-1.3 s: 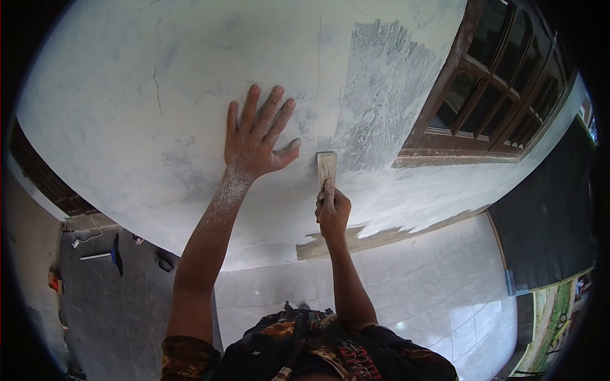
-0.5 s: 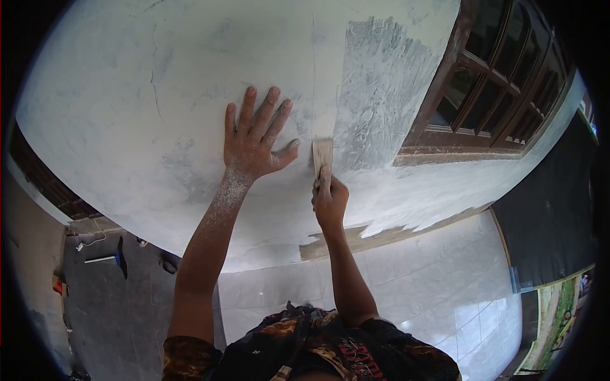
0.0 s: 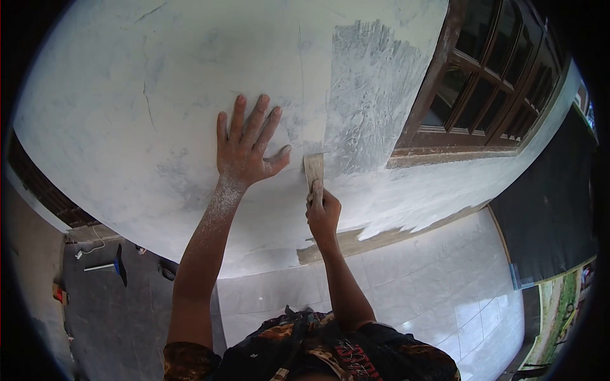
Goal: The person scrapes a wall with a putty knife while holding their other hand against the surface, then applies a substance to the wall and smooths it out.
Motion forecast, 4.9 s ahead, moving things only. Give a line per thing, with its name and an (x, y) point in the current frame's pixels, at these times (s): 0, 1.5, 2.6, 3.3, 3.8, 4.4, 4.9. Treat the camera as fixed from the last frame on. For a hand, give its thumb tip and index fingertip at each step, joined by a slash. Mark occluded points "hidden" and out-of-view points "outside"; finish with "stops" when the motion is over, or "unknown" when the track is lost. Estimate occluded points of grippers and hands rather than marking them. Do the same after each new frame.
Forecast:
metal putty knife with dark handle: (315, 177) (332, 159) (327, 167) (326, 158) (324, 172) (322, 173) (323, 161)
right hand: (315, 180)/(308, 202) (334, 163)/(325, 186) (328, 171)/(318, 194) (328, 165)/(318, 188) (325, 174)/(317, 194) (325, 174)/(316, 197) (325, 167)/(317, 189)

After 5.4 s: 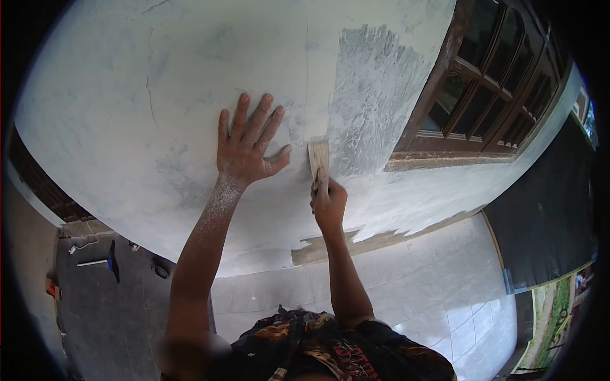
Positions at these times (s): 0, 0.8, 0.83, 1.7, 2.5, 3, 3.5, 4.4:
metal putty knife with dark handle: (319, 166) (316, 169) (316, 171) (316, 161) (315, 161) (327, 166) (335, 151) (332, 158)
right hand: (321, 173)/(312, 196) (319, 174)/(312, 196) (319, 173)/(311, 195) (316, 168)/(307, 190) (317, 169)/(307, 190) (328, 169)/(317, 191) (336, 157)/(327, 181) (333, 161)/(326, 184)

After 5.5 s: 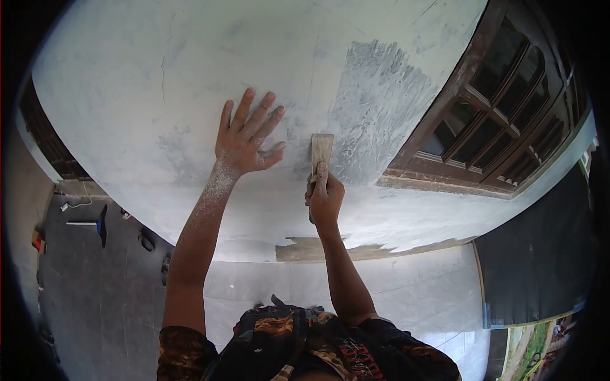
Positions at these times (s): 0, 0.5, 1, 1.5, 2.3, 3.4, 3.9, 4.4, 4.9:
metal putty knife with dark handle: (320, 160) (316, 173) (317, 162) (316, 165) (314, 167) (311, 162) (310, 167) (316, 153) (308, 175)
right hand: (322, 166)/(309, 189) (318, 171)/(307, 193) (318, 165)/(306, 187) (318, 167)/(306, 190) (316, 167)/(304, 189) (310, 166)/(301, 188) (312, 167)/(299, 190) (317, 156)/(305, 178) (309, 176)/(298, 197)

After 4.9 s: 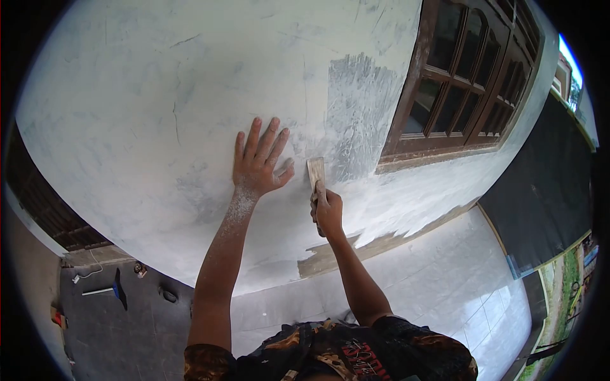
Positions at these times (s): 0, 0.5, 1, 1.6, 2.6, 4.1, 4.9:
metal putty knife with dark handle: (317, 181) (321, 159) (327, 170) (329, 169) (332, 166) (330, 167) (332, 146)
right hand: (318, 181)/(313, 202) (323, 162)/(316, 183) (328, 168)/(322, 190) (332, 167)/(328, 190) (333, 163)/(329, 186) (332, 167)/(325, 189) (333, 149)/(326, 174)

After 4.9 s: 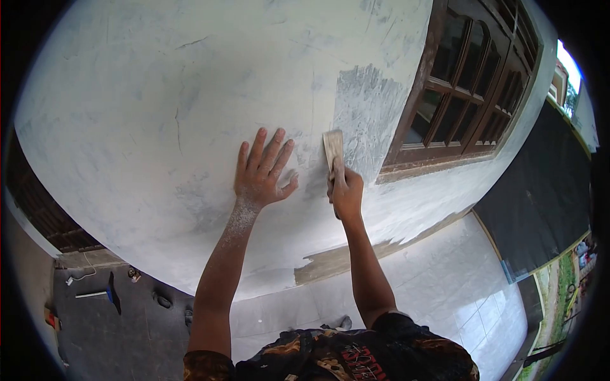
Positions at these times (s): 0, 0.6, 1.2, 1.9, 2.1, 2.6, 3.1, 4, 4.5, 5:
metal putty knife with dark handle: (335, 157) (333, 161) (323, 170) (327, 168) (326, 167) (322, 160) (325, 162) (330, 166) (333, 157) (336, 159)
right hand: (337, 160)/(329, 184) (332, 166)/(327, 188) (325, 167)/(317, 190) (358, 156)/(353, 147) (360, 113)/(355, 94) (348, 110)/(341, 93) (346, 110)/(339, 92) (346, 110)/(339, 92) (347, 110)/(338, 94) (356, 111)/(346, 98)

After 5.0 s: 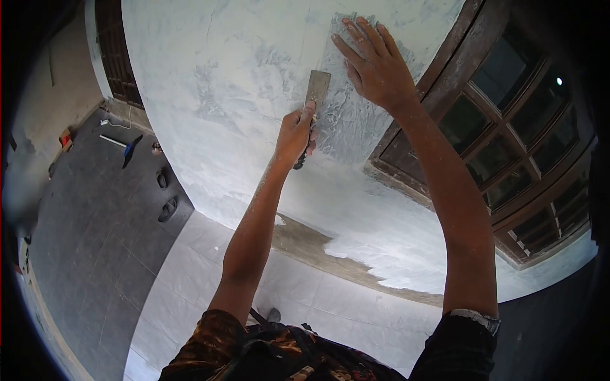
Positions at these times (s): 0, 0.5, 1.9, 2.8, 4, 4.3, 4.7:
metal putty knife with dark handle: (314, 99) (319, 96) hidden (308, 96) (301, 92) (298, 100) (298, 104)
right hand: (349, 60)/(333, 37) (349, 62)/(335, 38) (348, 64)/(339, 39) (344, 72)/(331, 49) stops

